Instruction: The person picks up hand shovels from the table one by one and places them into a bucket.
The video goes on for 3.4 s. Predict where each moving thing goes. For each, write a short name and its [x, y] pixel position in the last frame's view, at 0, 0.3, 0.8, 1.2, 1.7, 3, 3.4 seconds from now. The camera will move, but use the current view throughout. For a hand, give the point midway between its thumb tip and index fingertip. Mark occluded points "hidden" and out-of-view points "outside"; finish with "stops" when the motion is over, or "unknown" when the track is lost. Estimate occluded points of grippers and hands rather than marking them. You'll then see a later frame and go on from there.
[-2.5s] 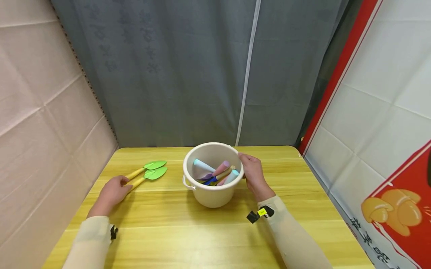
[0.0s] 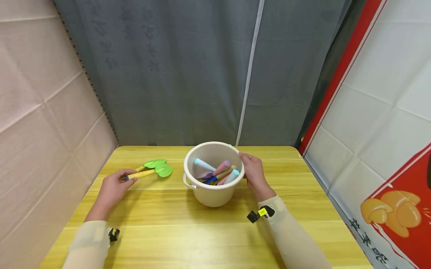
green shovel with yellow handle: [153, 171] [154, 170] [158, 166] [160, 165] [161, 164] [156, 169] [157, 166]
left hand: [134, 176] [134, 171] [142, 161] [145, 158] [148, 156] [152, 154] [153, 152]

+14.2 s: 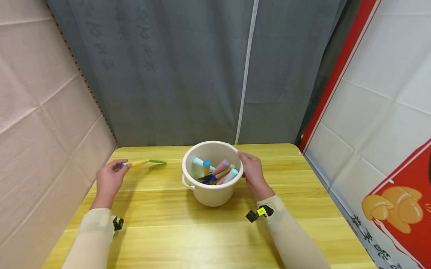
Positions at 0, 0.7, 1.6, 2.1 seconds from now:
green shovel with yellow handle: [146, 161] [146, 161] [153, 151] [157, 144]
left hand: [126, 163] [129, 158] [135, 149] [139, 140]

